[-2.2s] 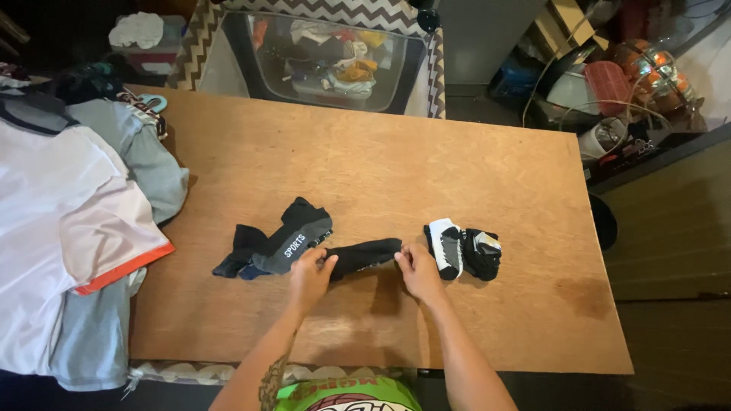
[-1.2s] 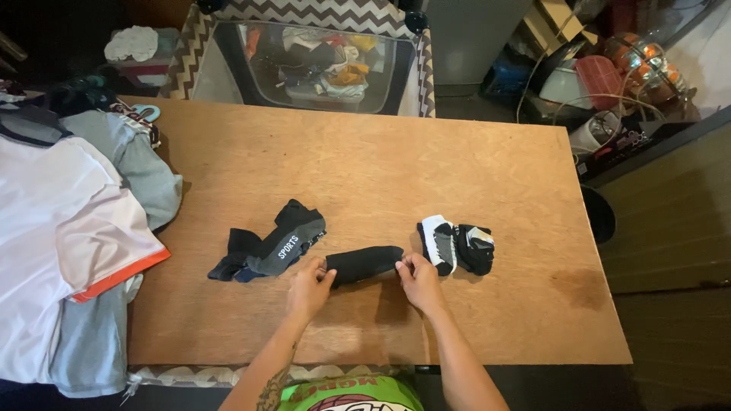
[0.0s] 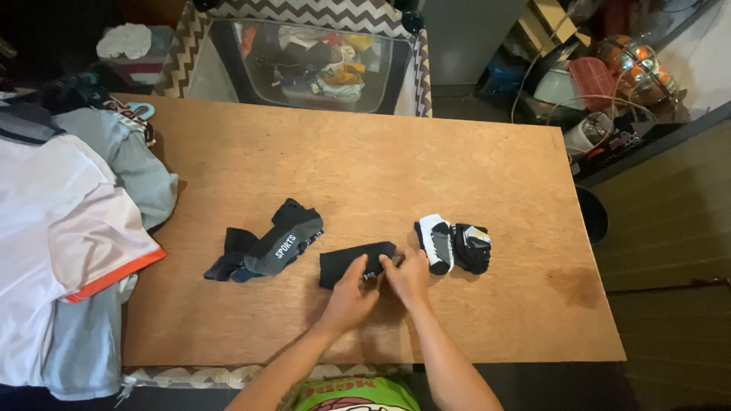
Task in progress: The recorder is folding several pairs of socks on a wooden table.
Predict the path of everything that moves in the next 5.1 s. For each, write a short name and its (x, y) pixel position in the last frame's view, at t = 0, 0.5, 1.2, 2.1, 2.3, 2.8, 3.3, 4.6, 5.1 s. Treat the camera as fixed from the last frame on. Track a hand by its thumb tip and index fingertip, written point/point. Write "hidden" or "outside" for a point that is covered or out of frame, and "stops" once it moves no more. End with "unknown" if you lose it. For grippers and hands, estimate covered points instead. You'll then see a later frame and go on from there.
black sock with white lettering: (356, 261) (373, 255) (343, 259) (351, 270) (360, 285) (420, 275) (475, 256) stops
left hand: (376, 291)/(370, 257) (349, 254)/(356, 247) (333, 257)/(329, 239) (347, 268)/(338, 244) (348, 284)/(343, 271) (412, 274)/(410, 260) (464, 265)/(452, 245) (287, 249)/(282, 240) (286, 251)/(284, 246)
right hand: (383, 257)/(397, 252) (386, 249)/(398, 235) (357, 281)/(350, 266) (362, 296)/(361, 272) (378, 292)/(385, 270) (435, 280)/(436, 271) (482, 260)/(494, 243) (464, 240)/(484, 222) (345, 264)/(341, 267)

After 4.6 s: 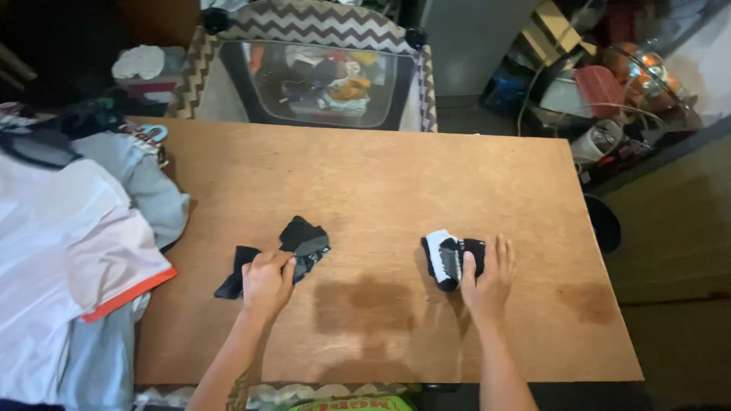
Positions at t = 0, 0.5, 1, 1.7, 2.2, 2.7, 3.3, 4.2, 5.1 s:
black and gray SPORTS sock: (297, 255) (297, 260) (333, 302) (350, 312) (342, 295) (371, 324) (393, 326) (377, 317) (351, 325)
left hand: (295, 264)/(290, 256) (294, 266)/(293, 261) (308, 311)/(319, 292) (350, 299)/(345, 300) (327, 280)/(330, 283) (366, 313)/(363, 305) (383, 324)/(384, 322) (367, 316)/(366, 298) (343, 297)/(364, 302)
right hand: (469, 254)/(489, 237) (352, 278)/(348, 281) (355, 286)/(353, 289) (361, 304)/(357, 297) (365, 306)/(362, 315) (392, 321)/(382, 313) (408, 324)/(411, 317) (384, 309)/(384, 299) (358, 303)/(356, 301)

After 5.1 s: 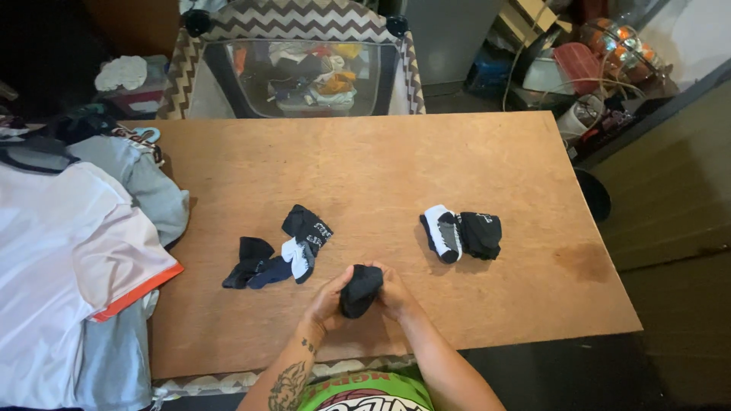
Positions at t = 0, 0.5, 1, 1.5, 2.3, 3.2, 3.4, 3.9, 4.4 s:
black and gray SPORTS sock: (360, 290) (351, 283) (340, 267) (355, 257) (389, 259) (391, 264) (394, 264) (376, 270) (373, 266)
left hand: (349, 267)/(370, 271) (346, 259)/(360, 275) (298, 246)/(307, 251) (318, 246)/(322, 260) (365, 298)/(375, 273) (392, 287)/(386, 254) (370, 264)/(371, 255) (354, 259)/(358, 253) (371, 263)/(364, 250)
right hand: (363, 273)/(361, 272) (364, 274)/(365, 275) (400, 254)/(403, 265) (406, 245)/(403, 249) (379, 291)/(383, 264) (419, 258)/(424, 259) (410, 255)/(420, 251) (392, 276)/(390, 261) (370, 275)/(382, 257)

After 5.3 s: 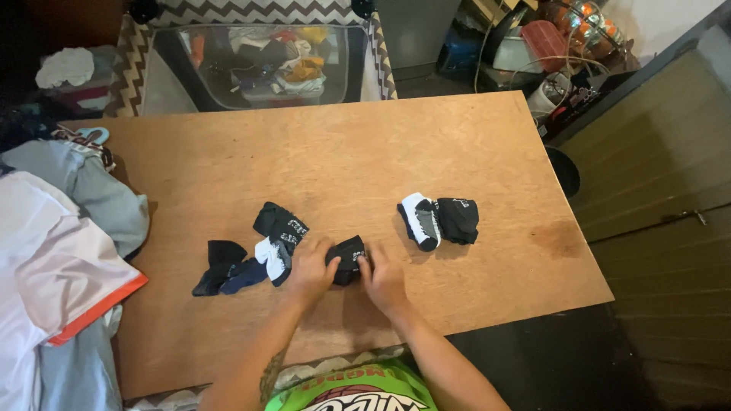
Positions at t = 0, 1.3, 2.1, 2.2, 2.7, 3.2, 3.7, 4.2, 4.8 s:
black and gray SPORTS sock: (346, 259) (459, 233) (454, 220) stops
white and black ankle sock: (273, 259) (273, 259) (273, 259) (273, 259) (269, 257) (271, 259) (292, 265) (295, 269) (304, 272)
left hand: (338, 256)/(335, 246) (459, 216)/(453, 202) (375, 208)/(378, 195) (340, 219)/(342, 204) (272, 248)/(268, 235) (279, 249)/(277, 250) (297, 260)/(297, 253) (306, 268)/(301, 262) (303, 269)/(301, 265)
right hand: (360, 257)/(365, 243) (459, 245)/(479, 235) (437, 236)/(450, 211) (437, 232)/(451, 207) (375, 231)/(391, 210) (287, 265)/(291, 251) (302, 265)/(298, 266) (321, 254)/(325, 257) (322, 259)/(319, 254)

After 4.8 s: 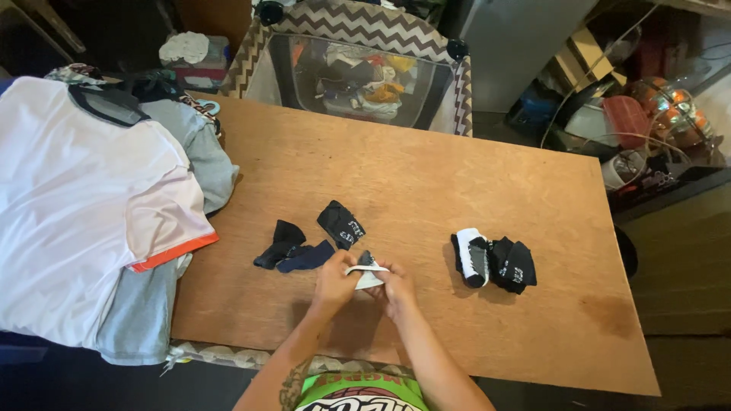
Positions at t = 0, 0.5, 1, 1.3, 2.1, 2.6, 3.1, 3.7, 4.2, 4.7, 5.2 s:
white and black ankle sock: (367, 274) (363, 280) (363, 273) (367, 277) (361, 278) (367, 262) (376, 268) (402, 287) (449, 272) (463, 273) (450, 256)
left hand: (359, 272)/(357, 268) (361, 266)/(366, 276) (363, 275)/(365, 268) (355, 269)/(354, 268) (349, 261)/(363, 270) (337, 254)/(340, 258) (346, 252)/(353, 258) (395, 261)/(389, 256) (446, 252)/(446, 243) (461, 253)/(459, 244) (432, 235)/(436, 231)
right hand: (376, 268)/(375, 262) (375, 263)/(373, 256) (366, 268)/(372, 268) (373, 265)/(371, 264) (389, 261)/(371, 272) (407, 262)/(399, 268) (408, 274)/(404, 278) (421, 301)/(420, 292) (462, 288)/(469, 280) (477, 292)/(489, 278) (447, 284)/(462, 259)

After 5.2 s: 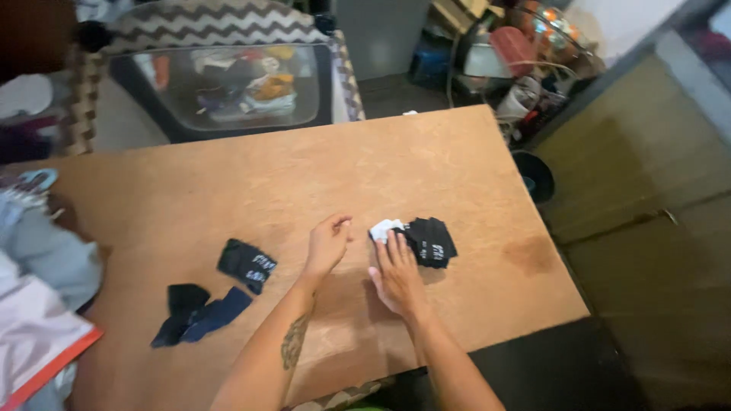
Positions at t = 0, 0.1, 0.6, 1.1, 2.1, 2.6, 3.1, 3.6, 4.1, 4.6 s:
black sock with white lettering: (247, 265) (247, 265) (241, 260) (240, 296) (175, 352) (201, 367) (200, 389) (196, 389) (197, 380) (175, 396)
left hand: (347, 223)/(351, 217) (320, 228)/(323, 224) (253, 267)/(244, 260) (250, 290)/(245, 290) (193, 328)/(191, 323) (197, 340)/(197, 329) (206, 347)/(218, 345) (207, 354)/(216, 345) (191, 361)/(193, 350) (186, 353)/(171, 349)
right hand: (372, 268)/(380, 238) (370, 269)/(377, 238) (359, 262)/(372, 233) (273, 258)/(260, 265) (218, 305)/(217, 309) (231, 319)/(233, 320) (227, 338)/(224, 338) (236, 334)/(234, 333) (254, 311)/(255, 306) (243, 343)/(243, 343)

